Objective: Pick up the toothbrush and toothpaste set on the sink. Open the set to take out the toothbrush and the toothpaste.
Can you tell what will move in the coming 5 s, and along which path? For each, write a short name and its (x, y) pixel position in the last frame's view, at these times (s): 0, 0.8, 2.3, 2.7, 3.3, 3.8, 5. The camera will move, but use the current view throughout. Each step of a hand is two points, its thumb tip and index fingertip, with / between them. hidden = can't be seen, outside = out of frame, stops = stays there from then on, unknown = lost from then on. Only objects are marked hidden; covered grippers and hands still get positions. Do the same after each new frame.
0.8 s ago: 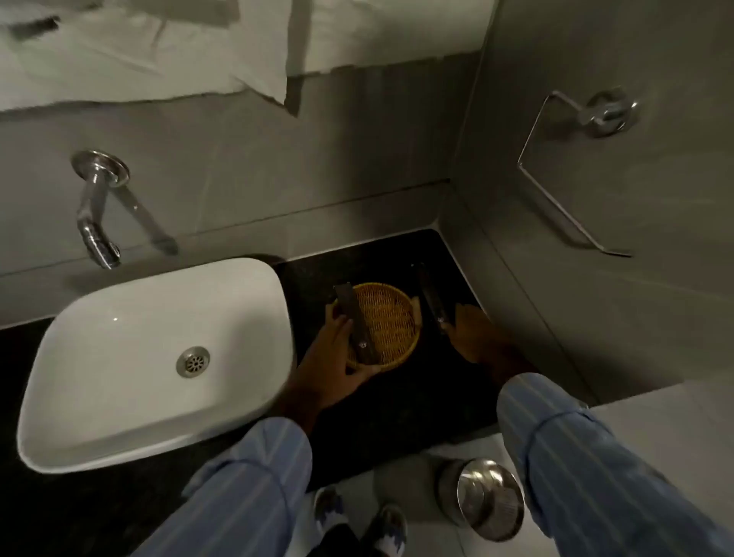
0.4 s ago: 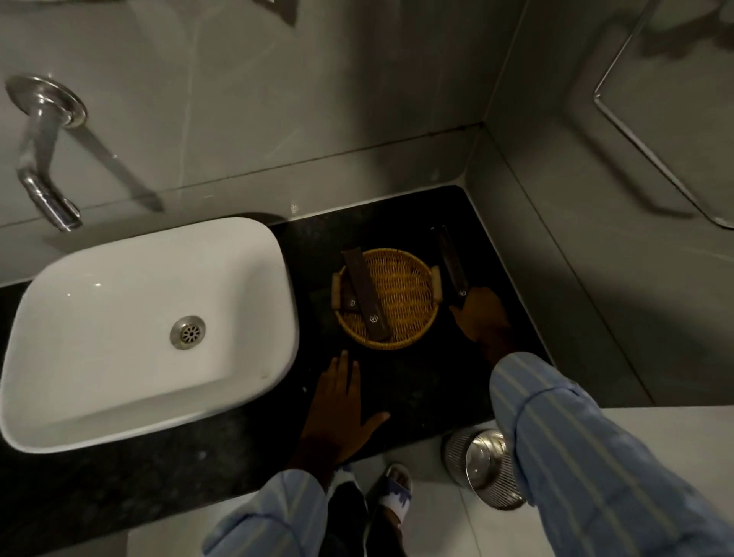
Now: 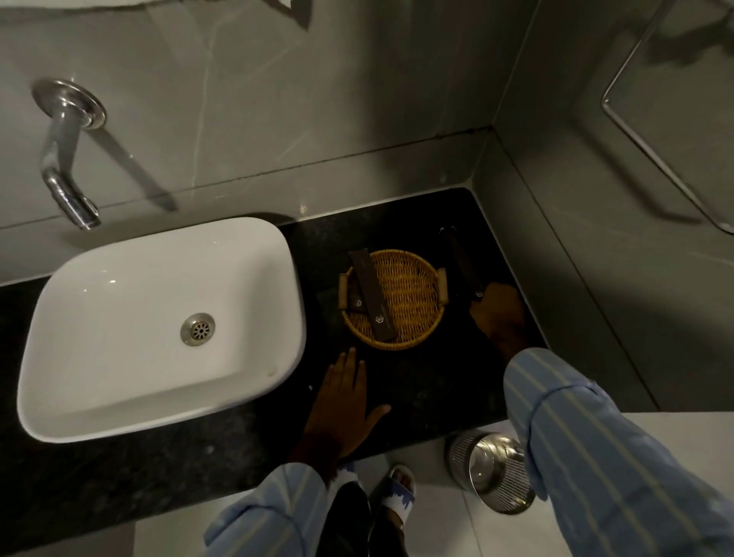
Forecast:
long brown dental kit box: (464, 264) (468, 143) (486, 39) outside outside outside (508, 197)
small red and blue toothpaste tube: hidden hidden hidden hidden (413, 49) (408, 94) (455, 270)
left hand: (389, 402)/(360, 358) (413, 104)/(379, 75) (376, 10)/outside (350, 41)/(373, 33) (383, 37)/(410, 53) (414, 72)/(414, 81) (457, 267)/(456, 267)
right hand: (478, 303)/(486, 303) (526, 205)/(530, 188) (474, 7)/(456, 26) outside outside outside (537, 259)/(524, 248)

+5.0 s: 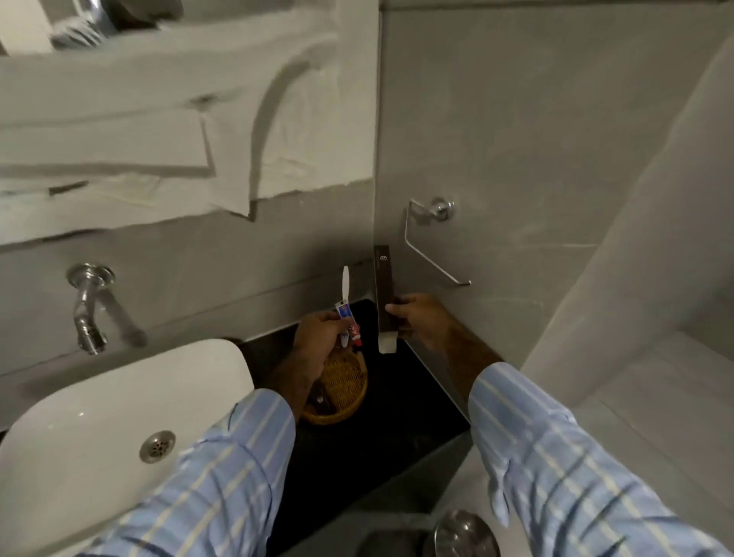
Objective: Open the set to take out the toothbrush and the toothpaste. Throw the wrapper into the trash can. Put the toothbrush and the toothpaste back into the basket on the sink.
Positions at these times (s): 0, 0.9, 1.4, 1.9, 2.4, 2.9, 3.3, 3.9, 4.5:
long brown dental kit box: (384, 292) (474, 516) outside (461, 544) (461, 544) (461, 544) (461, 544) hidden hidden
white toothbrush: (345, 303) (463, 492) (464, 514) (468, 499) (446, 455) (420, 406) (375, 366) (348, 344) (344, 351)
small red and blue toothpaste tube: (350, 324) (454, 517) (454, 536) (454, 518) (448, 439) (392, 374) (336, 357) (322, 349) (325, 351)
left hand: (351, 322)/(350, 322) (457, 519)/(453, 514) (454, 538)/(457, 530) (456, 519)/(454, 511) (445, 439)/(447, 430) (392, 375)/(387, 365) (335, 353)/(330, 340) (324, 346)/(321, 340) (325, 345)/(326, 340)
right hand: (387, 309)/(382, 307) (494, 541)/(490, 534) outside (495, 522)/(491, 519) (464, 446)/(462, 442) (420, 407)/(417, 396) (372, 363)/(375, 358) (349, 337)/(349, 343) (344, 348)/(345, 347)

